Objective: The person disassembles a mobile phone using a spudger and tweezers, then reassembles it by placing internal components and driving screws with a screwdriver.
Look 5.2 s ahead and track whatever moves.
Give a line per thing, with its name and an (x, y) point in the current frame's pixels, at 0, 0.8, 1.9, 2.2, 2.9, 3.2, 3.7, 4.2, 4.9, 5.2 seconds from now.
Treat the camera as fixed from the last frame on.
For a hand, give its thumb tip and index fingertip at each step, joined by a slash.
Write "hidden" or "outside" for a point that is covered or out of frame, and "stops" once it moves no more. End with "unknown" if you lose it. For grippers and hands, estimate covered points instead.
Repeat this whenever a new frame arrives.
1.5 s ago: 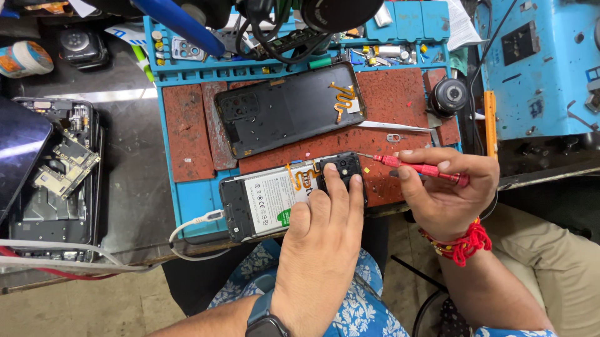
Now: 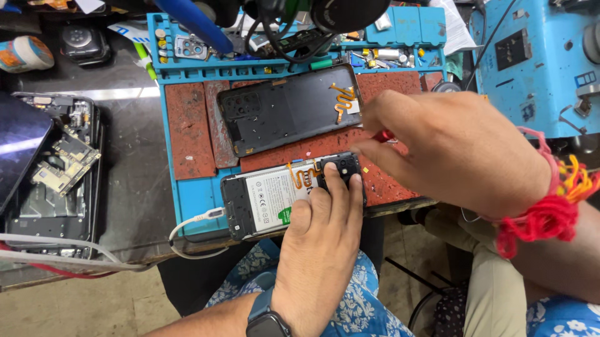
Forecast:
red precision screwdriver: (382, 137) (371, 148) (350, 107) (442, 156) (423, 177) (423, 177) (424, 181) (422, 193) (426, 200) (437, 205)
left hand: (341, 225)/(349, 173) (340, 225)/(351, 173) (343, 222)/(350, 172) (346, 228)/(352, 176) (342, 224)/(355, 179) (341, 222)/(355, 179) (378, 227)/(356, 179) (364, 208)/(360, 180) (357, 210)/(357, 182) (363, 217)/(354, 181)
right hand: (368, 156)/(381, 128) (370, 170)/(362, 144) (338, 115)/(371, 81) (431, 154)/(473, 137) (415, 177)/(451, 169) (414, 177)/(450, 169) (424, 178)/(454, 169) (421, 191)/(455, 182) (415, 200)/(460, 190) (426, 208)/(474, 193)

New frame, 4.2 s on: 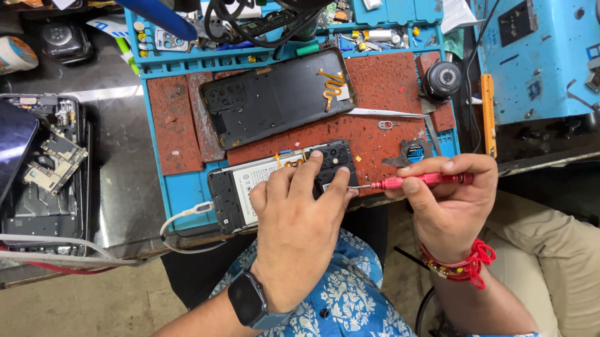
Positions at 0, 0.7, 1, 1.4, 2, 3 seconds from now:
red precision screwdriver: (414, 182) (417, 189) (428, 194) (405, 197) (364, 199) (370, 192)
left hand: (349, 199)/(344, 170) (343, 201)/(342, 172) (349, 209)/(339, 172) (344, 211)/(338, 173) (340, 210)/(336, 172) (333, 209)/(336, 173)
right hand: (412, 179)/(448, 168) (407, 188)/(453, 177) (417, 197)/(466, 180) (390, 202)/(430, 186) (382, 214)/(392, 199) (370, 215)/(376, 187)

